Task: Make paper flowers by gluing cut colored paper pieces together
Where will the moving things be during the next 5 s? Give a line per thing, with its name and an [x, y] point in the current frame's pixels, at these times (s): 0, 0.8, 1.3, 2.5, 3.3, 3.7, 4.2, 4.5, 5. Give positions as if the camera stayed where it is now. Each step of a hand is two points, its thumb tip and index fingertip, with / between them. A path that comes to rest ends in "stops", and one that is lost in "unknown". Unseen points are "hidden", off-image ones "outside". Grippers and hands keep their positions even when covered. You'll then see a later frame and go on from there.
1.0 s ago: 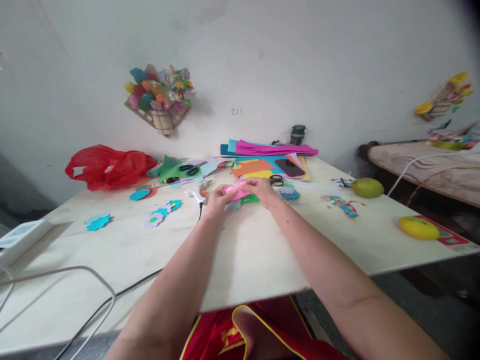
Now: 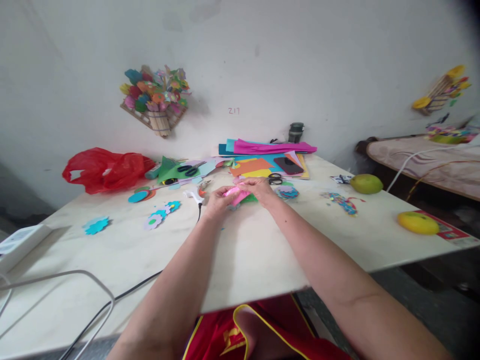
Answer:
pink plastic packet: [238, 194] [238, 197] [237, 199] [234, 195] [235, 199] [235, 197] [253, 206] [251, 210] [251, 210]
left hand: [238, 193]/[236, 190] [238, 193]/[236, 189] [237, 192]/[236, 192] [232, 190]/[232, 190] [234, 192]/[236, 192] [233, 191]/[233, 190] [256, 206]/[252, 200] [223, 186]/[225, 188] [234, 204]/[227, 199]
right hand: [237, 186]/[237, 186] [240, 186]/[239, 185] [238, 189]/[243, 189] [243, 180]/[246, 183] [240, 189]/[243, 190] [249, 179]/[251, 181] [246, 175]/[254, 184] [247, 177]/[250, 182] [243, 183]/[244, 184]

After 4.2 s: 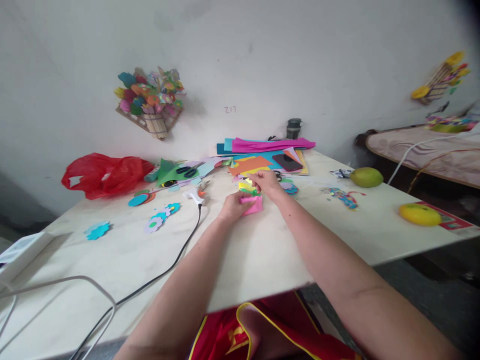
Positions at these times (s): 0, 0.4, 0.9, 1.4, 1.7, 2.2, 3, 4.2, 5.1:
pale blue paper flower: [232, 205] [232, 205] [228, 201] [225, 192] [227, 190] [229, 189] [228, 189] [228, 190] [236, 183]
left hand: [256, 204]/[252, 199] [222, 186]/[224, 188] [234, 203]/[227, 199] [232, 191]/[228, 196] [231, 191]/[227, 192] [230, 193]/[229, 195] [230, 191]/[228, 194] [230, 191]/[228, 194] [239, 196]/[241, 189]
right hand: [245, 174]/[253, 182] [246, 176]/[248, 180] [241, 182]/[243, 183] [241, 183]/[244, 185] [242, 181]/[247, 187] [246, 177]/[249, 187] [244, 182]/[247, 190] [248, 182]/[246, 188] [248, 176]/[248, 186]

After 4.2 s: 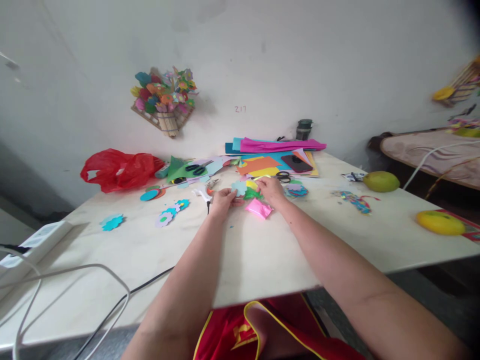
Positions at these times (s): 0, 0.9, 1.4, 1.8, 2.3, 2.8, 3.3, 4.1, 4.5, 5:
pink plastic packet: [259, 209] [259, 209] [261, 210] [260, 206] [252, 195] [251, 195] [248, 194] [254, 210] stops
pale blue paper flower: [239, 188] [245, 182] [259, 192] [260, 189] [247, 179] [245, 178] [242, 178] [239, 183] [237, 186] [238, 188]
left hand: [239, 190]/[237, 192] [247, 195]/[250, 189] [266, 221]/[265, 201] [264, 215]/[264, 196] [254, 201]/[251, 185] [254, 200]/[250, 185] [252, 200]/[247, 185] [242, 189]/[235, 181] [238, 186]/[235, 193] [238, 188]/[235, 192]
right hand: [256, 181]/[254, 187] [258, 175]/[257, 185] [258, 178]/[261, 183] [260, 178]/[263, 182] [255, 183]/[259, 188] [250, 186]/[259, 190] [260, 178]/[260, 181] [256, 177]/[259, 187] [255, 181]/[258, 186] [251, 184]/[252, 187]

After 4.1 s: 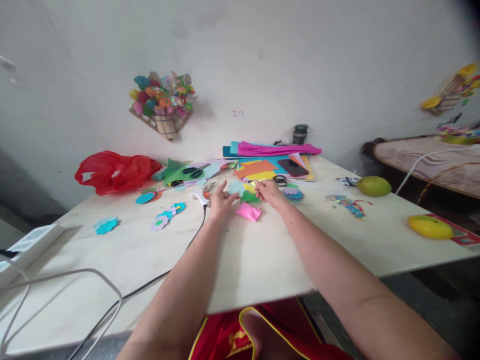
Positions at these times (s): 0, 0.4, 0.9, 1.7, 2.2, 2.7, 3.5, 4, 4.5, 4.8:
pale blue paper flower: [235, 187] [234, 189] [234, 191] [233, 191] [219, 183] [210, 190] [233, 203] [232, 178] [223, 177] [219, 177]
pale yellow plastic packet: [251, 187] [251, 187] [251, 187] [251, 187] [251, 187] [251, 187] [269, 180] stops
left hand: [239, 192]/[232, 185] [235, 190]/[232, 196] [234, 191]/[232, 196] [232, 191]/[230, 195] [219, 183]/[219, 185] [209, 189]/[210, 192] [229, 201]/[230, 203] [229, 178]/[229, 180] unknown
right hand: [253, 181]/[255, 191] [252, 185]/[254, 190] [248, 188]/[249, 190] [246, 188]/[251, 192] [243, 190]/[248, 193] [249, 183]/[253, 193] [246, 198]/[249, 200] [234, 201]/[239, 207] [242, 192]/[243, 195] [236, 194]/[238, 197]

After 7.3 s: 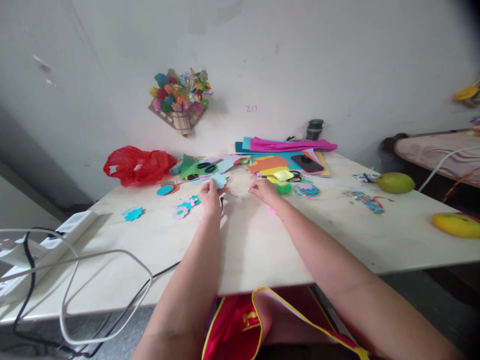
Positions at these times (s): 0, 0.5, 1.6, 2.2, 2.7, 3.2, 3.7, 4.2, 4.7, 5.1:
pale blue paper flower: [219, 181] [220, 180] [220, 181] [218, 180] [215, 180] [212, 177] [197, 177] [222, 187] stops
white hot glue gun: [222, 194] [222, 194] [222, 194] [222, 194] [222, 194] [216, 189] [218, 178] [243, 171] [240, 179] [239, 180]
left hand: [213, 174]/[218, 182] [214, 175]/[219, 182] [215, 174]/[219, 181] [213, 174]/[216, 182] [209, 174]/[213, 179] [203, 176]/[206, 178] [189, 177]/[193, 178] [217, 185]/[218, 187] stops

